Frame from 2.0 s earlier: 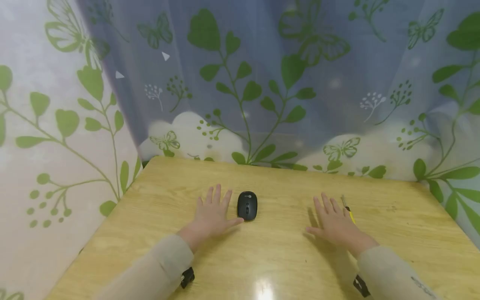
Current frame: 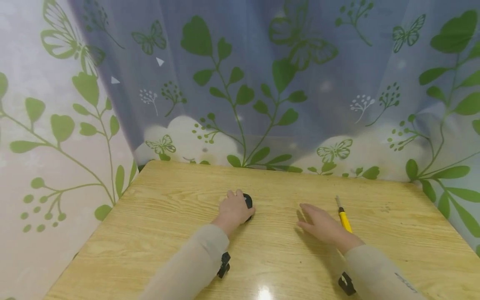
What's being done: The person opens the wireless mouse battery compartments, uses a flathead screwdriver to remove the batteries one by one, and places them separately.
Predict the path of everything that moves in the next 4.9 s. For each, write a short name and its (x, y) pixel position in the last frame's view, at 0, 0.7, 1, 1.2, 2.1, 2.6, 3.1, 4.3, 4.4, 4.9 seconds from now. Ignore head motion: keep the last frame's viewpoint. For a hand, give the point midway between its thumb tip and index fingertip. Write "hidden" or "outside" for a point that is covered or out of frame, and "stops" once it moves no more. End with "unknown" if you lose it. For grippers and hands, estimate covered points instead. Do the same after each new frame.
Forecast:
black wireless mouse: (246, 204) (254, 208) (267, 209) (272, 209) stops
left hand: (246, 197) (254, 198) (265, 200) (268, 200) (267, 204) (266, 199) stops
right hand: (296, 209) (287, 206) (280, 200) (277, 198) (273, 196) (273, 196) (274, 198) (273, 197) stops

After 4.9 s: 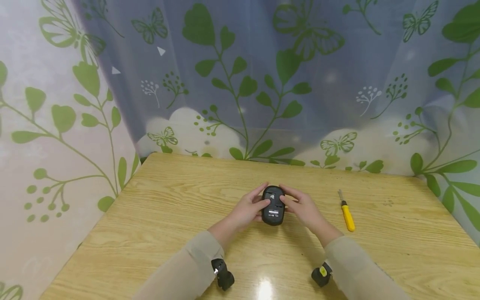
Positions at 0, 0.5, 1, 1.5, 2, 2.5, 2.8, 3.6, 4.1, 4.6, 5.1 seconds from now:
black wireless mouse: (273, 205) (273, 206) (272, 206) (273, 207) (274, 208) (271, 209) (271, 209) (271, 210) (271, 211) (272, 213) (272, 215)

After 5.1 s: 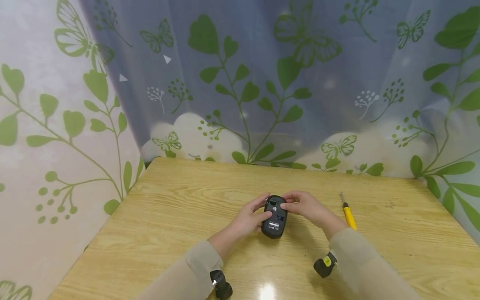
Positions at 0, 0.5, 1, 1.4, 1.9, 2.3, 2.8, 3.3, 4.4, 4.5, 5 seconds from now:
black wireless mouse: (275, 217) (275, 219) (276, 223) (275, 227) (274, 228) (271, 225) (262, 218) (258, 216) (250, 213) stops
black battery cover: (278, 200) (280, 202) (281, 206) (282, 209) (282, 203) (279, 199) (284, 196) (283, 196) (279, 195) stops
left hand: (270, 198) (271, 201) (273, 205) (271, 206) (269, 206) (266, 204) (257, 200) (252, 201) (245, 198) stops
right hand: (279, 198) (280, 201) (282, 206) (282, 211) (282, 204) (281, 198) (285, 192) (284, 192) (280, 191) stops

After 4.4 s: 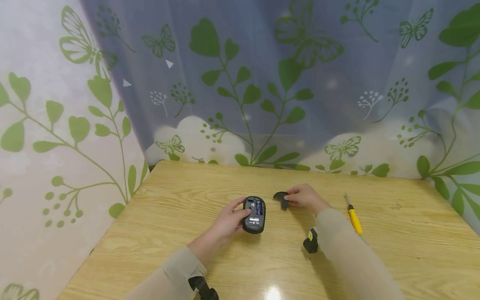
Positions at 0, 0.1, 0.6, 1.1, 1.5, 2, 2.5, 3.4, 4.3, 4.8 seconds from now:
left hand: (248, 200) (248, 200) (249, 199) (250, 201) (251, 202) (250, 203) (250, 203) (251, 202) (250, 202) (257, 206)
right hand: (283, 193) (284, 194) (283, 195) (283, 194) (283, 194) (285, 194) (289, 194) (300, 196) (334, 202) (340, 210)

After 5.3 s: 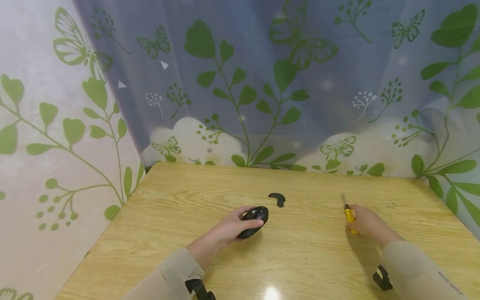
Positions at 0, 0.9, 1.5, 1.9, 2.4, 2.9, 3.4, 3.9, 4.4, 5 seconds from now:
black wireless mouse: (253, 222) (257, 226) (262, 226) (266, 227) (275, 230) (279, 230) (280, 231) stops
yellow-handled flathead screwdriver: (354, 210) (366, 201) (371, 204) (361, 206) (348, 205) (332, 207) (318, 213) (317, 214) (311, 220) (320, 214)
left hand: (258, 209) (262, 215) (267, 218) (271, 220) (279, 223) (282, 224) (283, 225) (283, 226) stops

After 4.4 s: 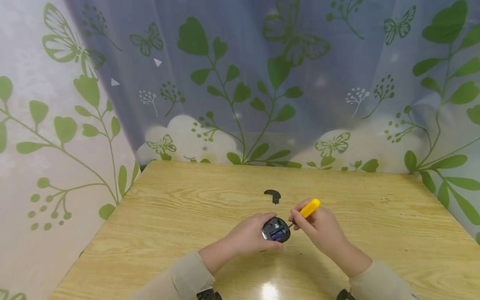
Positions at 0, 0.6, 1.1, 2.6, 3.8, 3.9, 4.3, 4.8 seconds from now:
yellow-handled flathead screwdriver: (301, 215) (311, 209) (314, 210) (318, 213) (314, 218) stops
right hand: (289, 211) (299, 200) (302, 201) (307, 201) (306, 205) stops

